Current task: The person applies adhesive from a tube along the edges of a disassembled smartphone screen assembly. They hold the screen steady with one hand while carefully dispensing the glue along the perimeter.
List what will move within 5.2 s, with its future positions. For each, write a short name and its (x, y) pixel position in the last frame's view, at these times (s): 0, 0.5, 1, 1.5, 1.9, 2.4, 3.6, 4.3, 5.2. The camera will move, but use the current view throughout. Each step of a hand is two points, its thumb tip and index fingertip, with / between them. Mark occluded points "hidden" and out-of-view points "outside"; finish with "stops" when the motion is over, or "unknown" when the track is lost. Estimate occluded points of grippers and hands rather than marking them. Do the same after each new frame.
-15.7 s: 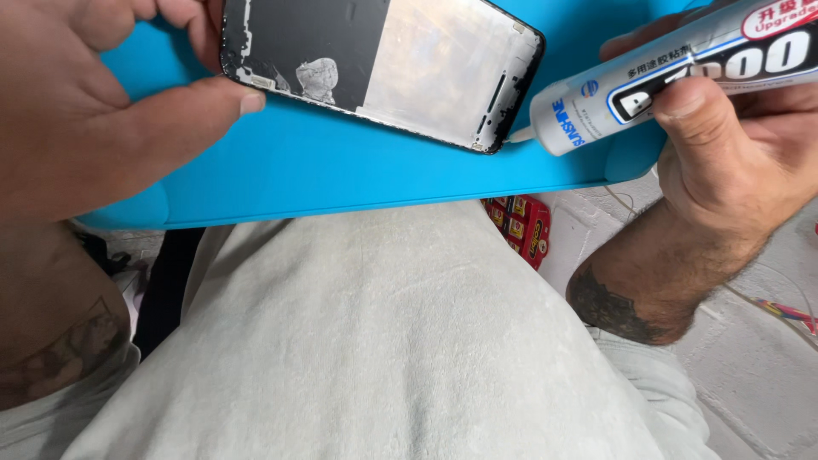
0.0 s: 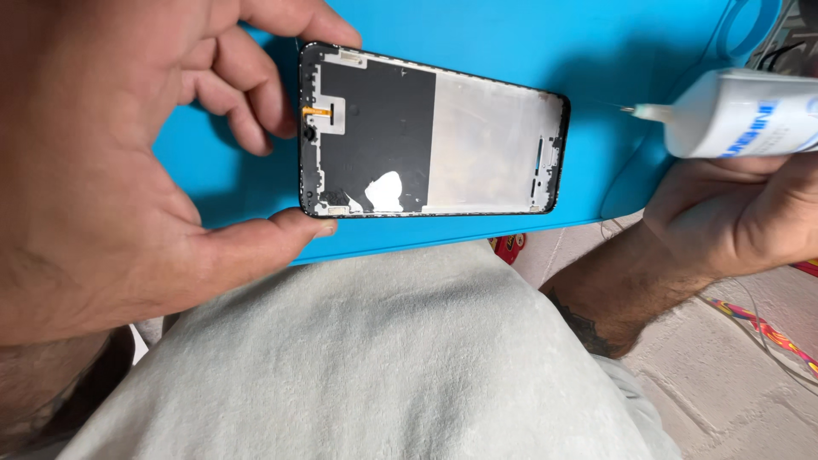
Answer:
black and silver phone frame: hidden (436, 131) (401, 109) (364, 95) (355, 99) stops
Sunshine glue tube: hidden hidden (670, 118) (584, 93) (572, 91) (569, 85) (575, 77) (583, 74) (591, 76)

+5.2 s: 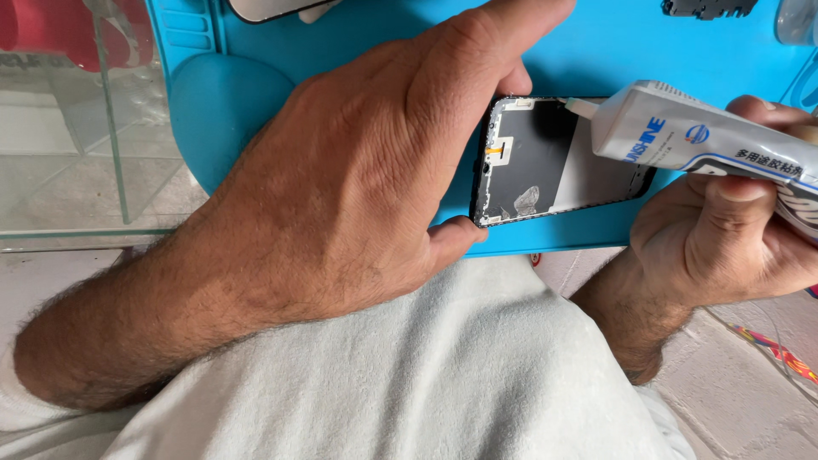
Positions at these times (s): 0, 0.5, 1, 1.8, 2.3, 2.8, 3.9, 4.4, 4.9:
Sunshine glue tube: (725, 143) (726, 145) (729, 145) (732, 145) (736, 145) (744, 144) (753, 143) (756, 144) (762, 143)
left hand: (482, 258)/(548, 11) (479, 258)/(545, 14) (478, 252)/(548, 12) (470, 258)/(543, 17) (468, 253)/(543, 17) (469, 254)/(546, 18) (460, 231)/(548, 18) (458, 231)/(549, 18) (459, 239)/(548, 21)
right hand: (749, 189)/(764, 155) (752, 191)/(770, 160) (754, 191)/(770, 162) (759, 191)/(781, 157) (765, 190)/(777, 150) (771, 189)/(781, 146) (777, 184)/(783, 152) (780, 186)/(768, 165) (790, 185)/(787, 155)

